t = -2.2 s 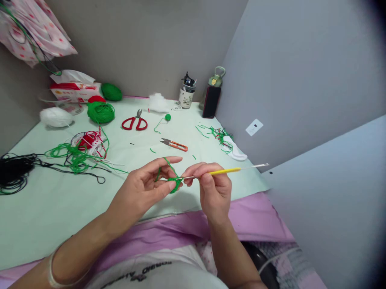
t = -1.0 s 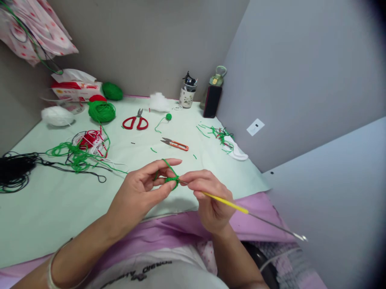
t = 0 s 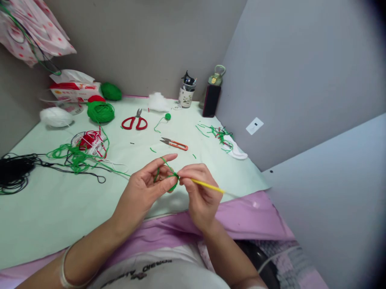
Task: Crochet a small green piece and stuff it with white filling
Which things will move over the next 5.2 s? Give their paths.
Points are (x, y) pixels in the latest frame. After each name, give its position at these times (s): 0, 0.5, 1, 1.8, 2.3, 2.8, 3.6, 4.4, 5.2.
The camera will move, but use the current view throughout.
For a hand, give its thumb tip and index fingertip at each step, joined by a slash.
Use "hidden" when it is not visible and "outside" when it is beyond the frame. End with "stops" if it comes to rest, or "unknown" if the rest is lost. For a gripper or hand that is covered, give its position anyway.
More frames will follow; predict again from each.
yellow-handled crochet hook: (212, 188) (224, 174) (223, 176) (224, 191) (219, 170) (226, 188) (222, 173) (214, 165) (219, 170)
small green crochet piece: (174, 184) (168, 184) (169, 186) (177, 188) (175, 189) (173, 186) (175, 189) (181, 196) (173, 190)
left hand: (179, 175)/(179, 157) (174, 174)/(180, 163) (174, 177)/(174, 176) (182, 182)/(184, 161) (180, 182)/(179, 155) (177, 182)/(177, 154) (179, 184)/(179, 159) (178, 195)/(187, 166) (176, 188)/(182, 158)
right hand: (183, 179)/(175, 175) (206, 173)/(198, 176) (202, 174)/(193, 176) (194, 183)/(185, 180) (203, 172)/(194, 176) (195, 185)/(184, 186) (203, 173)/(192, 175) (206, 166)/(198, 176) (201, 173)/(191, 179)

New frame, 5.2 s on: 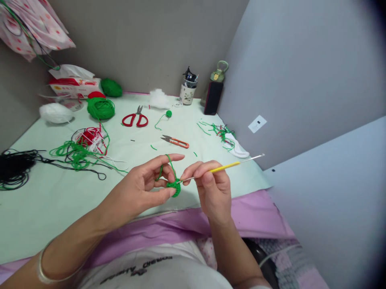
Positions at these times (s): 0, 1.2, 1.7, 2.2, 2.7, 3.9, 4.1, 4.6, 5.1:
yellow-handled crochet hook: (223, 168) (221, 167) (224, 172) (223, 176) (222, 177) (220, 176) (217, 182) (218, 172) (216, 167)
small green crochet piece: (175, 188) (173, 188) (171, 188) (173, 185) (173, 187) (173, 187) (174, 185) (171, 184) (166, 184)
left hand: (179, 186)/(185, 155) (174, 181)/(183, 160) (174, 180)/(180, 161) (178, 182)/(182, 161) (177, 182)/(182, 159) (178, 177)/(181, 157) (179, 178)/(179, 155) (175, 170)/(180, 157) (175, 172)/(181, 160)
right hand: (205, 171)/(194, 177) (204, 168)/(196, 173) (202, 174)/(193, 178) (202, 173)/(192, 175) (200, 176)/(190, 177) (199, 174)/(189, 177) (186, 178)/(178, 175) (200, 168)/(192, 171) (203, 165)/(196, 171)

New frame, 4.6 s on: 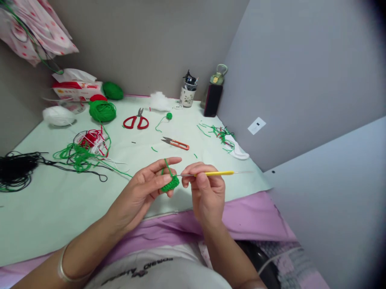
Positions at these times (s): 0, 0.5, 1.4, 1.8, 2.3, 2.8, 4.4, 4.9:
yellow-handled crochet hook: (218, 173) (215, 168) (217, 188) (211, 104) (166, 114) (140, 150) stops
small green crochet piece: (171, 185) (166, 185) (169, 180) (150, 162) (105, 110) (134, 117) hidden hidden
left hand: (175, 171)/(180, 158) (174, 173)/(180, 161) (171, 168)/(179, 158) (155, 152)/(153, 150) (109, 101)/(107, 103) (127, 114)/(126, 118) unknown
right hand: (199, 169)/(191, 172) (202, 166)/(195, 172) (183, 166)/(172, 163) (178, 89)/(171, 91) (153, 112)/(152, 114) (136, 122)/(132, 119) (208, 93)/(213, 92) (186, 94)/(192, 96)

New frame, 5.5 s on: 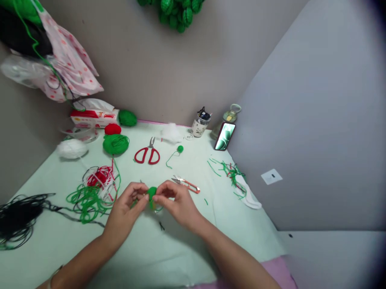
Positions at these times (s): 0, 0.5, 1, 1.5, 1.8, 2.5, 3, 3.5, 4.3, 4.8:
small green crochet piece: (153, 193) (155, 174) (159, 157) (160, 161) (167, 161) (165, 158) (164, 155) (160, 155) (157, 151) (165, 158)
left hand: (150, 193)/(148, 192) (149, 175)/(154, 173) (155, 158)/(157, 160) (158, 163)/(157, 163) (161, 160)/(163, 161) (164, 159)/(163, 159) (162, 155)/(162, 155) (159, 157)/(157, 157) (157, 153)/(154, 153) (165, 157)/(162, 159)
right hand: (149, 197)/(157, 197) (153, 178)/(158, 177) (158, 163)/(155, 171) (168, 159)/(173, 163) (159, 166)/(161, 156) (182, 152)/(183, 157) (163, 164)/(163, 162) (174, 162)/(173, 164) (174, 168)/(172, 170) unknown

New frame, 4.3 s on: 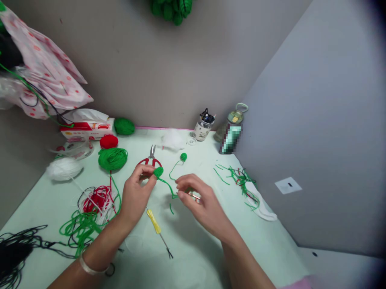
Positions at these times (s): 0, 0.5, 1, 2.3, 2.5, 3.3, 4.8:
small green crochet piece: (158, 172) (169, 180) (170, 179) (173, 182) (173, 182) (171, 178) (179, 187)
left hand: (159, 175)/(156, 175) (168, 180)/(165, 180) (170, 179)/(167, 181) (172, 181)/(171, 183) (172, 182)/(171, 183) (172, 179)/(173, 180) (177, 190)/(179, 183)

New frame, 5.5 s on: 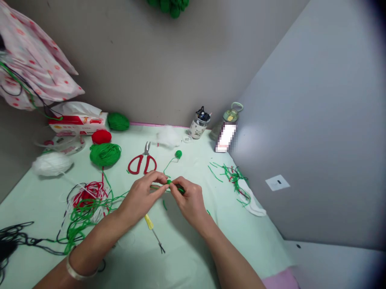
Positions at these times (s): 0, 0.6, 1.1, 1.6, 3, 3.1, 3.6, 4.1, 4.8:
small green crochet piece: (169, 184) (191, 157) (180, 123) (173, 130) (173, 156) (176, 156) (180, 153) (183, 155) (177, 158)
tuft of white filling: hidden hidden hidden (169, 139) (153, 158) (142, 162) (182, 172) (155, 175) (164, 180)
left hand: (167, 184)/(168, 185) (163, 146)/(164, 143) (177, 136)/(175, 132) (175, 130)/(175, 128) (170, 155)/(168, 149) (154, 139)/(156, 143) (183, 166)/(188, 161) (162, 156)/(158, 161) (171, 164)/(173, 162)
right hand: (170, 184)/(169, 191) (193, 155)/(194, 159) (180, 119)/(177, 121) (175, 124)/(175, 125) (176, 160)/(181, 172) (177, 160)/(183, 172) (183, 156)/(183, 164) (185, 156)/(190, 170) (180, 166)/(176, 174)

